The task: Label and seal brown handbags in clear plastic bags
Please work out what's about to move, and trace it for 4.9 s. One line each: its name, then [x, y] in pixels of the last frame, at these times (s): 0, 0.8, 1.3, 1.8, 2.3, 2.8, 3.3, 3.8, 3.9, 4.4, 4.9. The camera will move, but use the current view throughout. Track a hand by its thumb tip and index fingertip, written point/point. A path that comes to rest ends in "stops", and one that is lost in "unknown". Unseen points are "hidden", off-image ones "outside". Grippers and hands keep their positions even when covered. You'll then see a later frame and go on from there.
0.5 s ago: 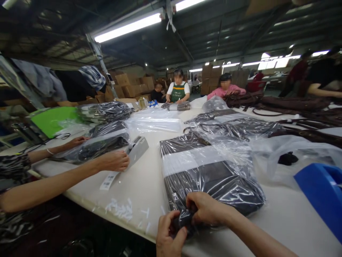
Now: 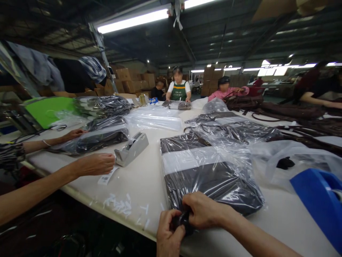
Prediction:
brown handbag in clear plastic bag: [207, 177] [208, 181] [209, 182] [209, 183] [210, 184] [208, 179] [202, 166] [199, 164] stops
left hand: [183, 224]/[182, 215] [182, 239]/[181, 222] [178, 242]/[181, 226] [175, 233]/[179, 237] [178, 225]/[175, 234] [189, 222]/[185, 209] [193, 191]/[190, 188] [183, 188]/[182, 188] [183, 188]/[182, 187] [181, 185]/[176, 181] [180, 189]/[174, 182]
right hand: [194, 216]/[189, 215] [197, 230]/[192, 233] [195, 238]/[184, 232] [197, 243]/[185, 231] [198, 232]/[188, 221] [198, 214]/[191, 203] [199, 185]/[193, 172] [193, 180]/[187, 170] [192, 179]/[186, 169] [189, 182]/[180, 173] [184, 186]/[177, 179]

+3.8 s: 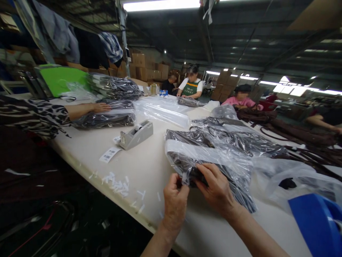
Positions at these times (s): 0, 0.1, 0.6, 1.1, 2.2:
brown handbag in clear plastic bag: [207, 163] [206, 163] [205, 163] [206, 164] [214, 167]
left hand: [186, 183]/[185, 183] [186, 183]/[185, 182] [184, 179]/[179, 175] [183, 184]/[177, 175] [194, 174]/[191, 182]
right hand: [199, 177]/[195, 166] [198, 177]/[194, 165] [193, 179]/[186, 168] [188, 181]/[182, 173] [194, 185]/[190, 176]

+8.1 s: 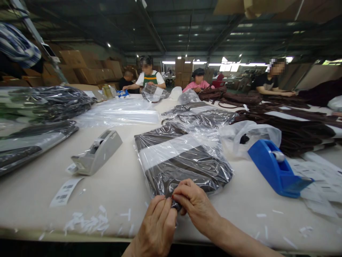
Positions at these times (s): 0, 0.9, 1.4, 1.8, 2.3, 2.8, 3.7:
brown handbag in clear plastic bag: [182, 161] [183, 163] [189, 161] [191, 161] [192, 162] [193, 162] [196, 161]
small strip of clear tape: [174, 201] [180, 197] [188, 200] [188, 205] [183, 215] [185, 213] hidden
left hand: [169, 220]/[176, 212] [173, 212]/[177, 202] [174, 208]/[178, 200] [176, 207]/[179, 199] [175, 208]/[177, 198] [174, 207]/[179, 199] [177, 202]/[182, 198]
right hand: [174, 195]/[172, 202] [182, 191]/[179, 190] [192, 199]/[188, 193] [199, 207]/[189, 210] [187, 220]/[186, 220] [194, 222]/[190, 222] [180, 208]/[176, 211]

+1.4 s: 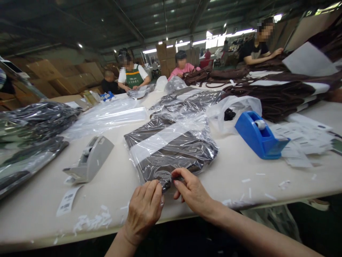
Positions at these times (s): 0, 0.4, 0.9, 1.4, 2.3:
brown handbag in clear plastic bag: [170, 148] [171, 149] [173, 149] [173, 149] [177, 147]
small strip of clear tape: [172, 183] [172, 188] [166, 197] [167, 195] hidden
right hand: [175, 182]/[171, 177] [179, 188]/[174, 191] [168, 200]/[171, 201] [173, 201]/[174, 201] [164, 192]/[163, 195]

